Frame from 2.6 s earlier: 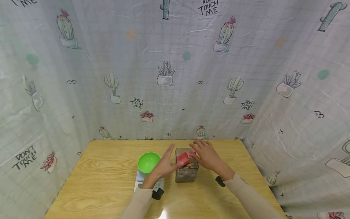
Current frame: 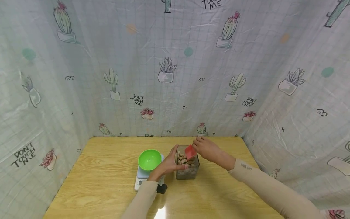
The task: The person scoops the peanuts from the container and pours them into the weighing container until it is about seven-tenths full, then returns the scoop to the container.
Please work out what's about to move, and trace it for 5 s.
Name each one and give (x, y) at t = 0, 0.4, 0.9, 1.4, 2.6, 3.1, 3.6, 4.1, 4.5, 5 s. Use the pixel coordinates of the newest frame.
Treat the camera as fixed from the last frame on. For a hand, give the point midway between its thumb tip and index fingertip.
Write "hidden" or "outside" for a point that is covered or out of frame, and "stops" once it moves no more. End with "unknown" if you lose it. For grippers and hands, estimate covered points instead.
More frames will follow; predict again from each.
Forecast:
red plastic scoop: (190, 152) (191, 152) (190, 153) (189, 154) (188, 156) (186, 156) (187, 155) (191, 152) (194, 150) (192, 144)
left hand: (182, 155) (182, 155) (182, 155) (182, 156) (182, 156) (182, 156) (182, 156) (182, 156) (182, 155) (175, 149)
right hand: (195, 148) (194, 148) (193, 149) (193, 150) (192, 156) (190, 156) (193, 156) (198, 153) (202, 150) (199, 145)

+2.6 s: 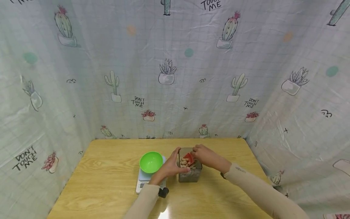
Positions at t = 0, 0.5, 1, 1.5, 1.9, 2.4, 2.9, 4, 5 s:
red plastic scoop: (189, 158) (188, 158) (189, 157) (193, 154) (195, 151) (193, 145) (179, 145) (164, 153) (158, 157)
left hand: (183, 158) (183, 158) (183, 158) (184, 158) (183, 157) (176, 151) (158, 151) (148, 162) (148, 162)
right hand: (193, 158) (192, 158) (195, 157) (200, 155) (203, 152) (200, 147) (186, 145) (170, 153) (163, 154)

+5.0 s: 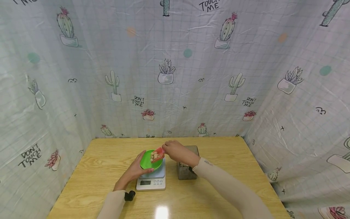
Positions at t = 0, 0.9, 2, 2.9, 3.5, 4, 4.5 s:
red plastic scoop: (158, 155) (159, 152) (171, 144) (191, 145) (191, 151) (193, 153) (189, 156)
left hand: (148, 160) (148, 160) (150, 152) (171, 148) (182, 155) stops
right hand: (163, 152) (163, 147) (178, 144) (198, 145) (197, 149) (196, 150) (193, 152)

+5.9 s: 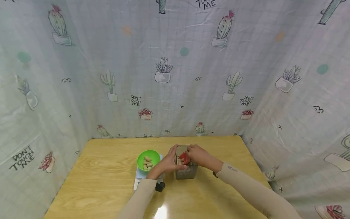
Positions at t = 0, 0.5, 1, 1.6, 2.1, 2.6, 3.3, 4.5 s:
red plastic scoop: (184, 158) (183, 158) (185, 159) (186, 157) (187, 155) (187, 154) (191, 150) (182, 140)
right hand: (188, 157) (187, 156) (189, 158) (191, 156) (193, 155) (194, 154) (199, 151) (190, 141)

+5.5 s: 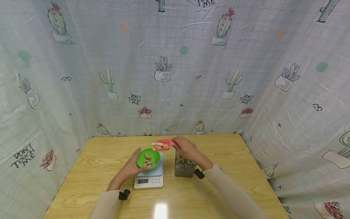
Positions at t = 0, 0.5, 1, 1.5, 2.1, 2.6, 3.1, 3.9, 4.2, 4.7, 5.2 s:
red plastic scoop: (162, 145) (160, 147) (157, 152) (156, 153) (158, 149) (167, 145) (179, 142) (191, 144) (190, 147) (188, 150) (189, 152)
right hand: (169, 145) (167, 146) (162, 149) (160, 149) (164, 145) (174, 144) (186, 142) (199, 144) (197, 147) (195, 148) (192, 148)

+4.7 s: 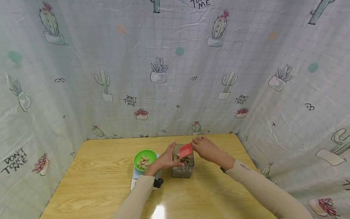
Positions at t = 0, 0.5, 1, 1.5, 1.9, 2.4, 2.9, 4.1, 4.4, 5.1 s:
red plastic scoop: (185, 151) (186, 153) (184, 155) (183, 155) (181, 158) (181, 158) (181, 156) (184, 152) (186, 150) (187, 143)
right hand: (191, 148) (189, 149) (187, 152) (187, 152) (184, 157) (185, 157) (185, 156) (191, 152) (194, 150) (195, 143)

